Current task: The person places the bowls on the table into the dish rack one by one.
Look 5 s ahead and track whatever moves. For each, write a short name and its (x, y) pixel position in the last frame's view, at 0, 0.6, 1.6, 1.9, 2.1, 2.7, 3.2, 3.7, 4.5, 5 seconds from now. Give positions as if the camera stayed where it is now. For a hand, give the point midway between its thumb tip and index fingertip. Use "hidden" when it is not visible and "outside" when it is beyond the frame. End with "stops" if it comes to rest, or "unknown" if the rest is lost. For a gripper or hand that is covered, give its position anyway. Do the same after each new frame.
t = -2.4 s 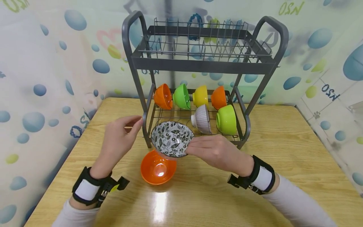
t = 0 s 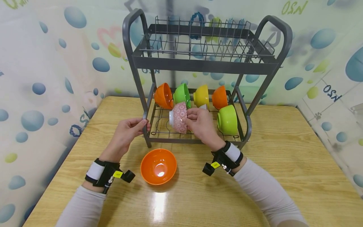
left hand: (144, 121) (144, 121) (144, 121) (144, 121) (144, 121) (145, 121) (144, 122) (139, 141) (148, 161) (148, 158)
right hand: (180, 117) (180, 118) (180, 118) (202, 114) (225, 114) (248, 121) (244, 125) stops

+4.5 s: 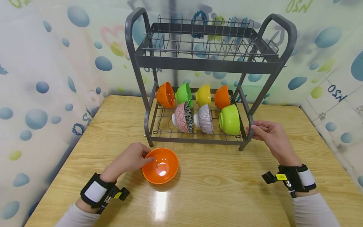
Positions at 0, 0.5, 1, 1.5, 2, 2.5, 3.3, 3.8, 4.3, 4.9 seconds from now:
large orange bowl: (161, 166) (161, 165) (164, 164) (170, 168) (173, 171) (171, 171) (168, 143) (163, 118) (161, 111) (163, 114)
left hand: (150, 160) (150, 157) (153, 156) (157, 160) (162, 163) (159, 164) (133, 110) (133, 79) (139, 77) (140, 77)
right hand: (248, 126) (248, 126) (251, 124) (231, 137) (186, 182) (182, 182) (177, 152) (168, 123) (165, 109) (165, 110)

